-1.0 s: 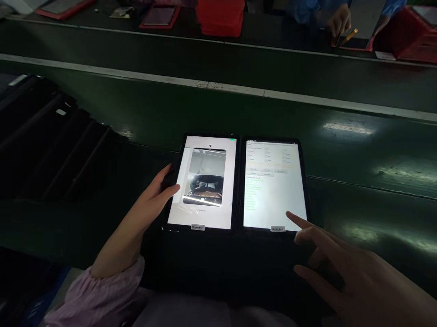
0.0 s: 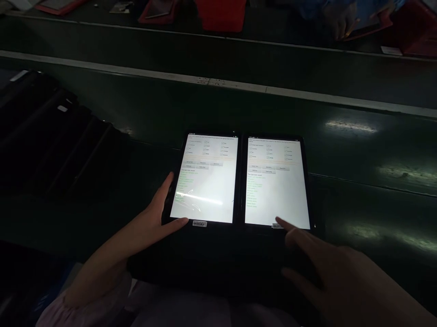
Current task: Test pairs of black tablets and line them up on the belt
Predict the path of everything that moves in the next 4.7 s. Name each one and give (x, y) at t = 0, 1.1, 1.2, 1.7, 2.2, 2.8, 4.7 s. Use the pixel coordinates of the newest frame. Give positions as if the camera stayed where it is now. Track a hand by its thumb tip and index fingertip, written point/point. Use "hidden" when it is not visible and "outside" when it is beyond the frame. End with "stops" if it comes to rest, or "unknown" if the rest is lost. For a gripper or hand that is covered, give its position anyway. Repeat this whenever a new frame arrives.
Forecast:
left hand: (184, 209)/(163, 171) (182, 204)/(165, 167) (183, 207)/(166, 167) (192, 212)/(174, 169) (191, 190)/(159, 159) (179, 209)/(173, 177) (170, 153)/(164, 159)
right hand: (289, 253)/(272, 217) (263, 258)/(246, 224) (263, 254)/(246, 218) (269, 262)/(249, 229) (269, 260)/(252, 225) (267, 254)/(252, 218) (304, 170)/(293, 189)

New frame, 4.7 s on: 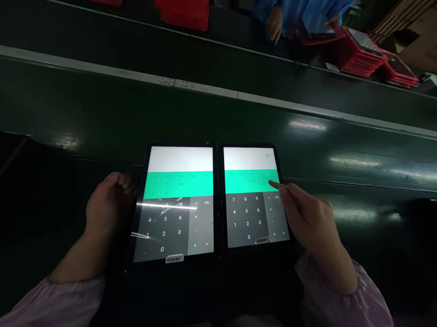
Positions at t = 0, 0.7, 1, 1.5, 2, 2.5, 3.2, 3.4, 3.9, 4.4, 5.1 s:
left hand: (128, 175)/(119, 186) (127, 175)/(118, 190) (128, 174)/(126, 182) (129, 175)/(127, 181) (126, 161)/(140, 164) unknown
right hand: (281, 189)/(272, 205) (265, 196)/(251, 188) (284, 184)/(282, 207) (279, 185)/(268, 191) (229, 191)/(219, 185) (199, 186)/(193, 182) (156, 216)/(153, 205) (188, 194)/(183, 185) (195, 188)/(191, 183) (244, 160)/(245, 185) (269, 159)/(260, 176)

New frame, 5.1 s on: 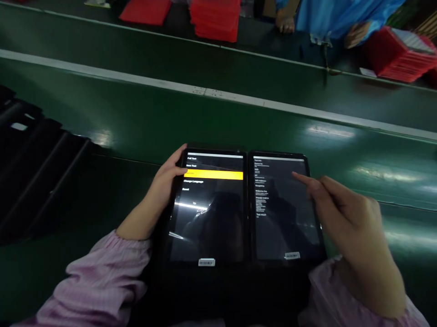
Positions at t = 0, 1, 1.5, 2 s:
right hand: (308, 179)/(292, 192) (289, 189)/(290, 217) (287, 178)/(282, 190) (298, 179)/(298, 196)

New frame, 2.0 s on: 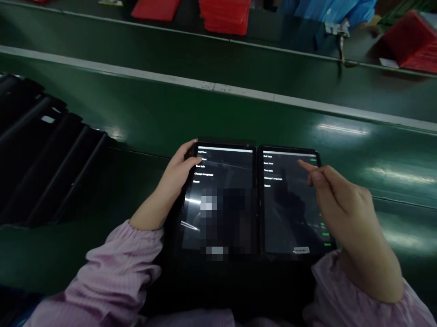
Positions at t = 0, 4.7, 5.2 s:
black tablet: (219, 200) (400, 231) (400, 231)
black tablet with fox wallpaper: hidden (219, 217) (242, 210)
left hand: (201, 155)/(198, 139) (184, 257)/(196, 227) (204, 216)/(201, 195)
right hand: (311, 173)/(309, 190) (247, 219)/(241, 185) (262, 215)/(249, 212)

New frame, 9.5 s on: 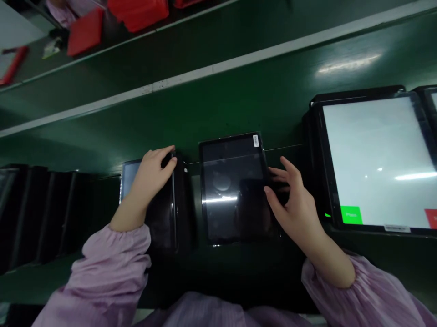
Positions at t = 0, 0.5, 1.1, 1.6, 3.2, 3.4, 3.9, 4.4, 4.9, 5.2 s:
black tablet with road wallpaper: (149, 207) (158, 202) (161, 198) (95, 222) (157, 206) (164, 201) (173, 192) (177, 190) stops
black tablet with fox wallpaper: (236, 189) (250, 182) (246, 181) (227, 311) (249, 187) (248, 188) (253, 185) (246, 182) stops
left hand: (175, 155)/(179, 147) (176, 156)/(181, 149) (174, 155)/(180, 143) (134, 323)/(166, 269) (126, 216)/(135, 201) (127, 209)/(140, 196) (143, 206)/(137, 184) (158, 179)/(146, 164) (146, 208)/(149, 191) (145, 214)/(152, 185)
right hand: (266, 187)/(276, 155) (253, 190)/(275, 162) (229, 196)/(265, 189) (219, 257)/(224, 247) (263, 167)/(268, 149) (269, 172)/(279, 145) (336, 133)/(306, 153) (268, 194)/(261, 206) (242, 249)/(233, 252) (239, 250)/(246, 263)

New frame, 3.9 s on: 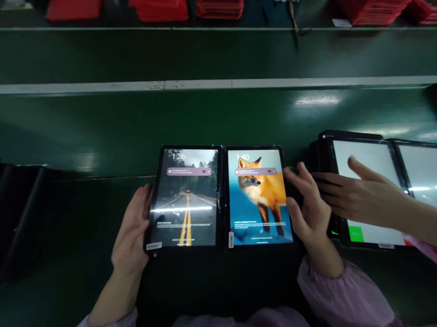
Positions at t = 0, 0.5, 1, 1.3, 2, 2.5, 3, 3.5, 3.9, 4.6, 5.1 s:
left hand: (151, 211)/(142, 186) (171, 182)/(153, 164) (157, 214)/(151, 194) (155, 221)/(152, 188) (176, 230)/(149, 191) (163, 221)/(151, 192) (163, 227)/(151, 193) (157, 220)/(150, 196) (157, 223)/(151, 197) (161, 227)/(153, 195) (159, 230)/(152, 195)
right hand: (341, 161)/(313, 173) (292, 206)/(282, 217) (268, 258)/(254, 262) (265, 259)/(267, 273) (270, 233)/(279, 260) (262, 237)/(273, 265) (262, 250)/(269, 274) (266, 236)/(279, 266) (245, 248)/(250, 266) (242, 248)/(247, 268) (242, 248)/(243, 261)

